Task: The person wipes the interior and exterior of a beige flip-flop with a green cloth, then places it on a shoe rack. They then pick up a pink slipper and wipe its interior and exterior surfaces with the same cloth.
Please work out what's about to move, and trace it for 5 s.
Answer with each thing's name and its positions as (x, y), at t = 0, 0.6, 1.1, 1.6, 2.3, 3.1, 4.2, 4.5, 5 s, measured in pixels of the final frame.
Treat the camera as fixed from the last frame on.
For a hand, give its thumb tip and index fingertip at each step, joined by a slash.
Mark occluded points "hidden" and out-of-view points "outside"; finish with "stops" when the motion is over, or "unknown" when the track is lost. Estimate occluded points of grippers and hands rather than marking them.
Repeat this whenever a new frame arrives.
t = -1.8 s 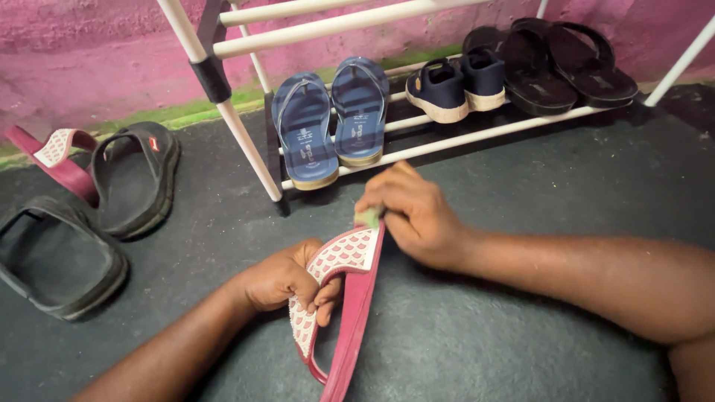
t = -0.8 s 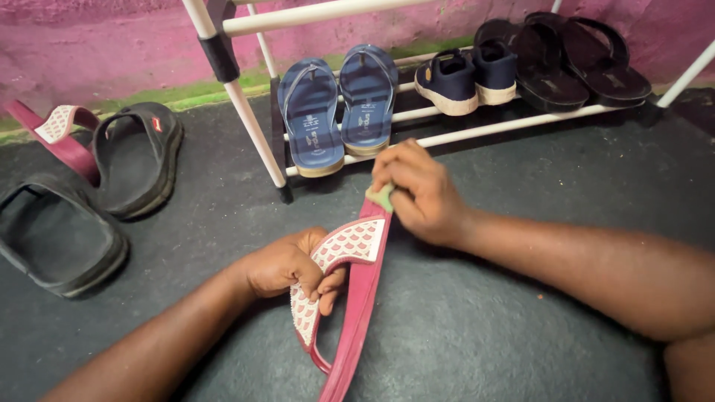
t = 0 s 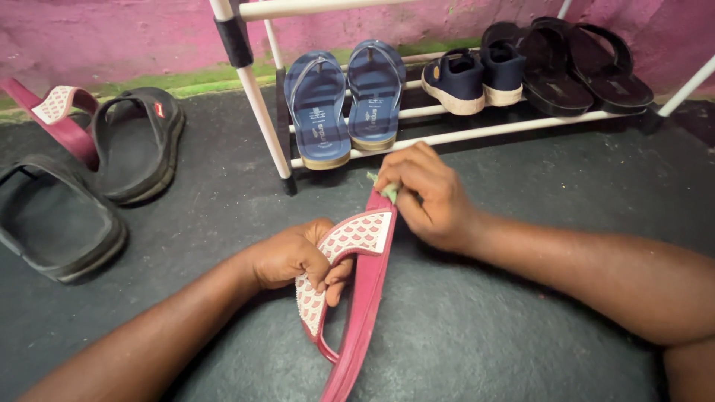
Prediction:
pink flip-flop with white patterned strap: (353, 281) (342, 293) (354, 292) (350, 213) (327, 213) (335, 227) (347, 229) (347, 228) (350, 224)
green cloth: (385, 188) (362, 286) (378, 211) (389, 157) (401, 166) (388, 175) (396, 201) (408, 213) (429, 180)
left hand: (317, 287)/(326, 281) (314, 284)/(321, 275) (320, 284)/(331, 278) (333, 243)/(366, 197) (337, 231)/(335, 189) (294, 288)/(288, 184) (314, 272)/(309, 199) (319, 274)/(311, 196) (330, 275)/(319, 195)
right hand: (399, 190)/(382, 187) (389, 295)/(364, 285) (399, 206)/(389, 210) (407, 154)/(393, 145) (396, 175)/(395, 170) (388, 187)/(392, 175) (398, 271)/(383, 243) (407, 272)/(404, 253) (443, 181)/(436, 172)

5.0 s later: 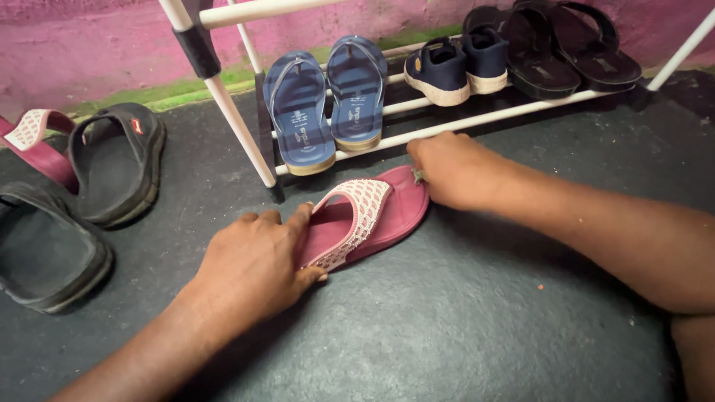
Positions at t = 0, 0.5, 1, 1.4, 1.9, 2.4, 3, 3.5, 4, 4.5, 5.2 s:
pink flip-flop with white patterned strap: (340, 226) (335, 226) (335, 223) (339, 234) (395, 255) (404, 255) (408, 255) (406, 256) (413, 243) stops
green cloth: (418, 175) (375, 256) (344, 257) (375, 176) (344, 233) (377, 260) (386, 288) (375, 279) (362, 284) (364, 294) (330, 229)
left hand: (322, 279)/(306, 199) (320, 280)/(303, 201) (322, 274)/(301, 201) (319, 294)/(310, 201) (370, 301)/(328, 162) (360, 276)/(376, 245) (370, 315)/(393, 283) (369, 311)/(390, 280) (333, 301)/(343, 289) (345, 296)/(352, 288) (340, 240)/(347, 218)
right hand: (432, 176)/(425, 167) (385, 268)/(367, 246) (390, 272)/(369, 260) (392, 172)/(379, 163) (375, 241)/(348, 225) (379, 177)/(372, 129) (355, 206)/(367, 209) (355, 204)/(364, 207) (366, 184)/(391, 200) (370, 178)/(391, 197) (371, 183)/(387, 192)

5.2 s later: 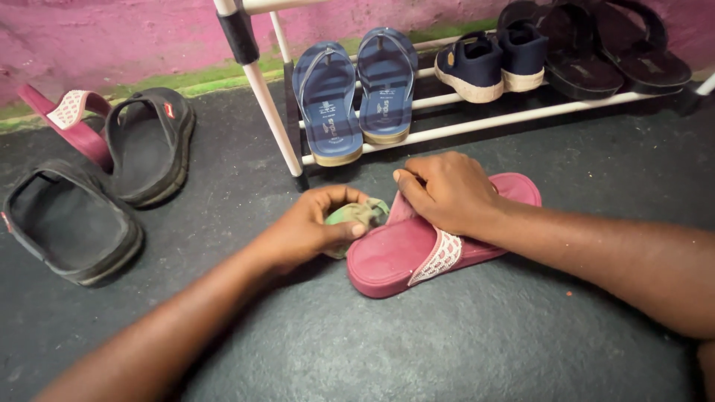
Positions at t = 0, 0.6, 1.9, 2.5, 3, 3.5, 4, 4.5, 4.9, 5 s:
pink flip-flop with white patterned strap: (441, 237) (427, 274) (406, 274) (384, 249) (384, 250) (384, 252) (376, 250) (369, 244) (382, 242) (389, 244)
green cloth: (355, 220) (374, 237) (391, 225) (391, 209) (408, 183) (404, 187) (424, 297) (401, 212) (364, 287) (378, 250)
left hand: (365, 231)/(372, 209) (397, 238)/(380, 172) (381, 243)/(392, 205) (348, 230)/(373, 179) (348, 233)/(378, 176) (350, 233)/(380, 189) (360, 202)/(356, 192) (344, 188)/(350, 182) (358, 203)/(359, 183) (368, 213)/(369, 181)
right hand: (398, 176)/(414, 186) (379, 216)/(388, 202) (402, 244)/(387, 209) (414, 224)/(383, 205) (413, 184)/(394, 178) (410, 189)/(390, 182) (433, 306)/(428, 292) (407, 225)/(403, 207) (397, 331)/(384, 303) (410, 287)/(392, 249)

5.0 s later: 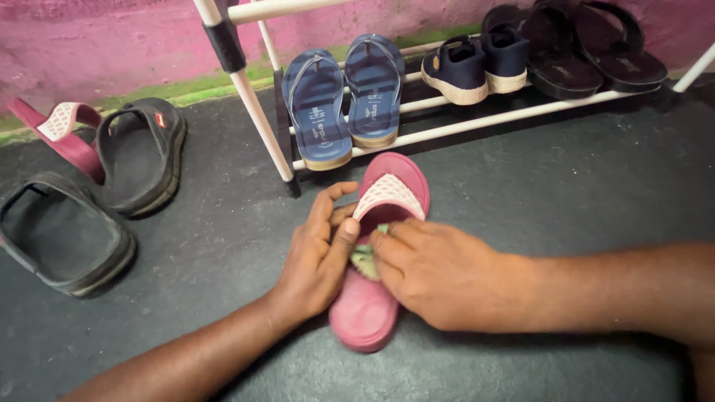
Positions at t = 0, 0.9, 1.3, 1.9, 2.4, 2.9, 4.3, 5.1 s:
pink flip-flop with white patterned strap: (378, 248) (381, 241) (382, 246) (386, 255) (386, 263) (387, 258) (396, 242) (392, 239)
green cloth: (368, 255) (368, 340) (426, 184) (416, 164) (398, 179) (459, 236) (453, 186) (453, 223)
left hand: (356, 218)/(355, 186) (378, 251)/(350, 170) (380, 264)/(344, 182) (383, 281)/(364, 185) (385, 285)/(369, 191) (386, 279)/(366, 189) (387, 299)/(355, 199) (386, 288)/(356, 196)
right hand: (400, 290)/(381, 253) (397, 347)/(385, 333) (415, 176)/(405, 165) (420, 158)/(411, 142) (400, 189)/(367, 172) (441, 220)/(433, 212) (444, 190)/(450, 177) (437, 223)/(435, 211)

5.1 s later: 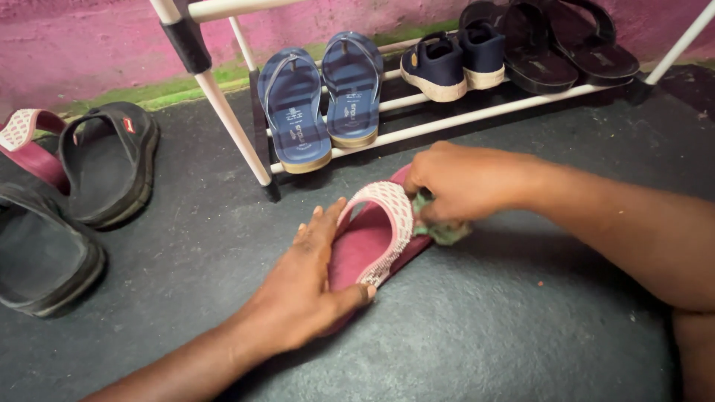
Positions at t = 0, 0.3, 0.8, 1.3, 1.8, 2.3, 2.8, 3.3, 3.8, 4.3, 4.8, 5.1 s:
pink flip-flop with white patterned strap: (375, 240) (351, 229) (341, 210) (339, 207) (336, 178) (350, 160) outside outside outside outside outside outside
green cloth: (436, 221) (394, 209) (386, 160) (386, 135) (414, 259) (405, 249) stops
left hand: (371, 291)/(337, 196) (349, 254)/(352, 204) (329, 235)/(339, 195) (326, 234)/(336, 193) (334, 244)/(308, 165) (362, 262)/(301, 165) (342, 15)/outside outside outside outside (207, 219)/(141, 142) (94, 183)/(21, 124)
right hand: (421, 221)/(419, 209) (388, 222)/(376, 196) (392, 172)/(376, 156) (400, 153)/(383, 129) (431, 259)/(415, 248) (375, 280)/(353, 217) (416, 49)/outside outside outside outside (216, 231)/(161, 160) (119, 197)/(56, 140)

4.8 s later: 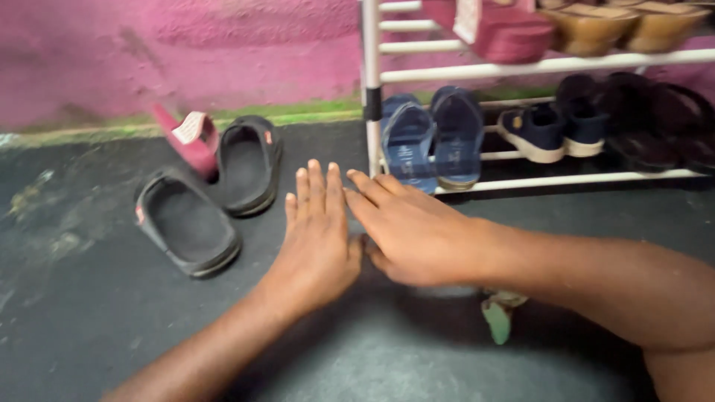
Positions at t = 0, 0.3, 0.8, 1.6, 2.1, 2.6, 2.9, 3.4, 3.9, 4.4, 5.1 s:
green cloth: (500, 310) (500, 310) (500, 310) (500, 310) (500, 310) (381, 276) (480, 297) (582, 216) (540, 225) (548, 246) (491, 259)
pink flip-flop with white patterned strap: (190, 140) (190, 140) (201, 119) (182, 130) (123, 70) (240, 219) (381, 270) (478, 258) (490, 254) (494, 248) (503, 249)
left hand: (358, 234)/(329, 168) (266, 189)/(237, 139) (206, 131)/(199, 130) (177, 120)/(144, 125) (111, 84)/(136, 93) (234, 212)/(249, 185) (374, 255)/(400, 223) (470, 253)/(466, 225) (499, 273)/(482, 212) (498, 277)/(480, 212) (503, 276)/(477, 191)
right hand: (371, 245)/(347, 184) (283, 203)/(257, 154) (204, 153)/(214, 131) (186, 155)/(189, 133) (130, 154)/(108, 114) (392, 298)/(385, 277) (512, 277)/(476, 266) (620, 219)/(612, 193) (580, 245)/(558, 194) (579, 242)/(578, 229) (575, 287)/(536, 250)

